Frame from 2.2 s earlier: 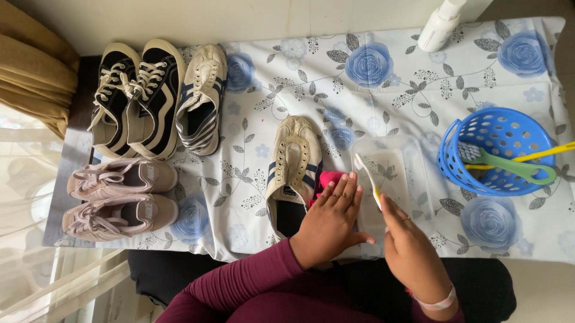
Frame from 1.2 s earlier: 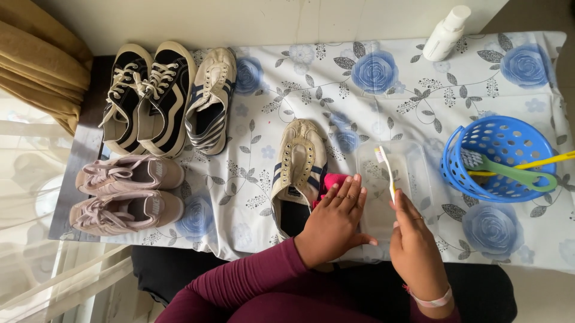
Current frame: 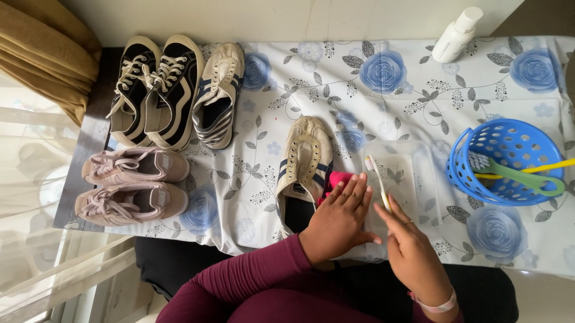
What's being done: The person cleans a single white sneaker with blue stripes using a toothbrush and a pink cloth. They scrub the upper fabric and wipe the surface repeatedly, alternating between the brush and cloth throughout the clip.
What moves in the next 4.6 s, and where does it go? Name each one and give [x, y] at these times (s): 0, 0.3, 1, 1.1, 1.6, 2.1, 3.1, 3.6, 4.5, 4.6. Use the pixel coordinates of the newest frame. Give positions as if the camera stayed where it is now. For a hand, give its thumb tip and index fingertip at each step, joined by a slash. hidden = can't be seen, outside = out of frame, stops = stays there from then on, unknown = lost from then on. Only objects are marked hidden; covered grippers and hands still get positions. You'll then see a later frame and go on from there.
white and yellow toothbrush: [385, 197] [389, 194] [392, 192] [389, 193] [399, 196] [370, 213] [346, 200] [348, 202] [341, 192] [344, 193]
left hand: [382, 242]/[371, 187] [382, 243]/[370, 187] [382, 243]/[371, 187] [382, 243]/[371, 187] [369, 242]/[361, 192] [319, 228]/[318, 210] [318, 227]/[316, 217] [319, 228]/[317, 219] stops
right hand: [391, 233]/[375, 202] [396, 229]/[382, 200] [396, 227]/[380, 201] [394, 230]/[378, 203] [404, 227]/[410, 191] [377, 234]/[370, 210] [368, 209]/[349, 198] [372, 212]/[355, 202] [361, 204]/[345, 191] [366, 207]/[347, 193]

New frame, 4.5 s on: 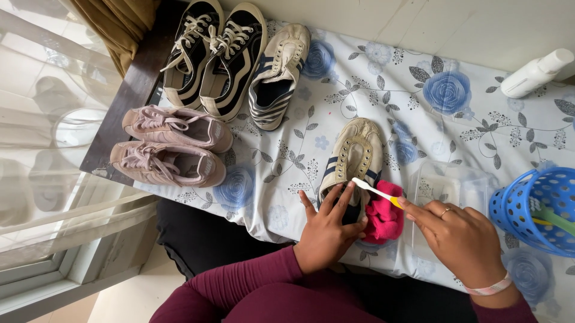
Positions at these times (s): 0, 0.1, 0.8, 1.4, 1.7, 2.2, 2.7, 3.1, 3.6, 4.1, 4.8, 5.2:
white and yellow toothbrush: [395, 201] [397, 203] [399, 203] [395, 204] [400, 216] [394, 199] [403, 219] [397, 201] [397, 205] [395, 208] [397, 199] [366, 217]
left hand: [363, 233]/[364, 223] [364, 233]/[365, 224] [363, 234]/[362, 225] [362, 235]/[360, 225] [362, 235]/[361, 226] [361, 235]/[360, 226] [361, 233]/[361, 224] [360, 233]/[360, 226] [356, 227]/[358, 221] [356, 229]/[358, 223] [357, 229]/[359, 221] [341, 240]/[336, 226]
right hand: [414, 217]/[401, 201] [418, 221]/[402, 204] [414, 216]/[403, 201] [448, 216]/[398, 204] [452, 223]/[403, 215] [447, 207]/[399, 199] [459, 230]/[407, 219] [453, 218]/[402, 203] [451, 228]/[401, 211] [454, 225]/[399, 215] [444, 226]/[404, 209] [390, 240]/[372, 220]

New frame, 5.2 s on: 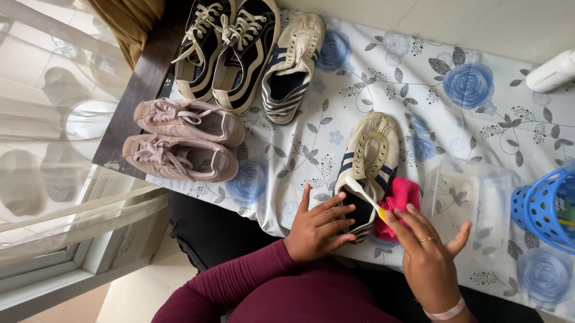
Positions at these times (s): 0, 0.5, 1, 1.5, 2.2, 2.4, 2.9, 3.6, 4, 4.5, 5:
white and yellow toothbrush: [382, 214] [374, 210] [378, 208] [378, 214] [391, 204] [383, 212] [394, 202] [396, 206] [384, 203] [392, 199] [379, 209]
left hand: [357, 238]/[351, 223] [349, 235]/[347, 226] [347, 232]/[346, 226] [347, 233]/[345, 225] [347, 231]/[342, 225] [347, 232]/[343, 226] [348, 230]/[338, 226] [352, 176]/[354, 169] [347, 175]/[345, 171] [346, 180]/[343, 176] [340, 185]/[337, 167]
right hand: [406, 238]/[388, 217] [393, 232]/[378, 211] [392, 229]/[380, 206] [411, 228]/[379, 214] [423, 222]/[395, 204] [413, 231]/[383, 212] [416, 226]/[395, 203] [419, 232]/[401, 206] [409, 231]/[389, 205] [421, 227]/[396, 199] [398, 234]/[383, 209]

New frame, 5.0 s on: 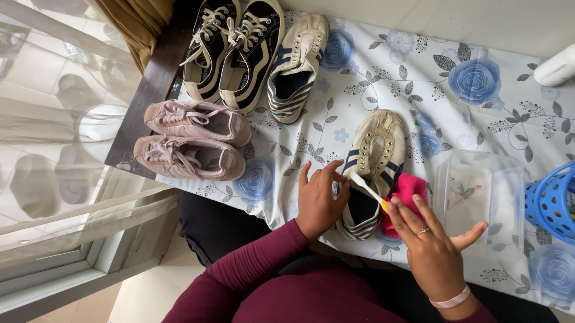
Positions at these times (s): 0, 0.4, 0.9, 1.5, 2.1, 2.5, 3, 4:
white and yellow toothbrush: [385, 205] [390, 204] [457, 195] [484, 207] [483, 208] [473, 213] [414, 218] [377, 215]
left hand: [345, 183]/[342, 165] [343, 181]/[342, 171] [360, 190]/[361, 177] [433, 246]/[454, 230] [429, 231]/[437, 236] [426, 237]/[434, 240] [356, 197]/[348, 170] [348, 197]/[343, 176]
right hand: [405, 231]/[389, 205] [414, 230]/[394, 206] [477, 238]/[464, 198] [502, 250]/[493, 205] [498, 251]/[496, 207] [485, 253]/[479, 214] [433, 242]/[419, 216] [404, 244]/[381, 215]

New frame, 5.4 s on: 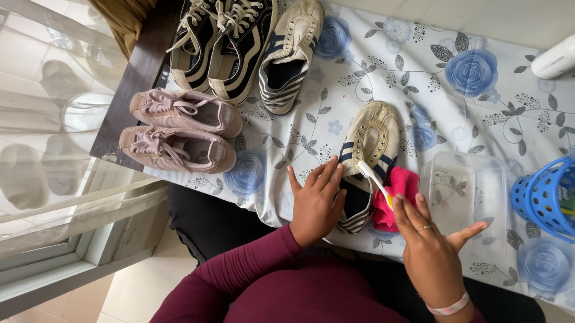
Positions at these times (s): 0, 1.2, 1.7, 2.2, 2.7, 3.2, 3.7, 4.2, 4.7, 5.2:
white and yellow toothbrush: [390, 201] [392, 194] [392, 192] [468, 207] [461, 222] [469, 217] stops
pink cloth: [395, 198] [395, 198] [395, 198] [395, 198] [395, 198] [397, 199] [369, 166] [377, 173] [387, 191] [403, 191]
white sneaker with blue stripes: [367, 165] [368, 164] [368, 164] [374, 163] [379, 165] [379, 165] [366, 162] stops
left hand: [343, 189]/[342, 167] [344, 190]/[350, 171] [343, 191]/[351, 176] [378, 198]/[382, 183] [419, 243]/[440, 197] [384, 200]/[402, 186] [337, 176]/[341, 180] [351, 184]/[354, 188] [392, 201]/[384, 192] [384, 206]/[385, 203]
right hand: [413, 233]/[393, 199] [416, 230]/[394, 193] [416, 223]/[394, 191] [473, 247]/[475, 212] [470, 247]/[476, 223] [397, 214]/[415, 188] [356, 189]/[350, 178] [378, 198]/[367, 181] [406, 205]/[400, 177] [397, 217]/[390, 182]

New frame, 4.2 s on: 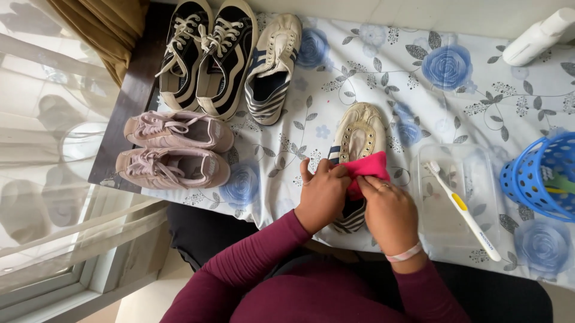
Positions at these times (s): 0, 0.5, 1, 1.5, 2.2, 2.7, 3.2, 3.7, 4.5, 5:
white and yellow toothbrush: [460, 204] [460, 204] [460, 204] [456, 201] [459, 202] [443, 206] [438, 204] [447, 201] [434, 200] [451, 196]
pink cloth: [367, 170] [377, 187] [394, 185] [397, 187] [398, 185] [395, 179] stops
left hand: [343, 184]/[346, 187] [381, 195]/[372, 187] [376, 201]/[378, 198] [412, 216]/[409, 201] [419, 230]/[427, 208] [434, 240]/[428, 192] stops
right hand: [370, 194]/[357, 179] [395, 197]/[386, 171] [391, 211]/[380, 177] [457, 220]/[462, 189] [461, 228]/[468, 201] [454, 228]/[454, 202] [454, 235]/[449, 202] [459, 235]/[456, 197] [444, 236]/[442, 202] [454, 232]/[462, 196]

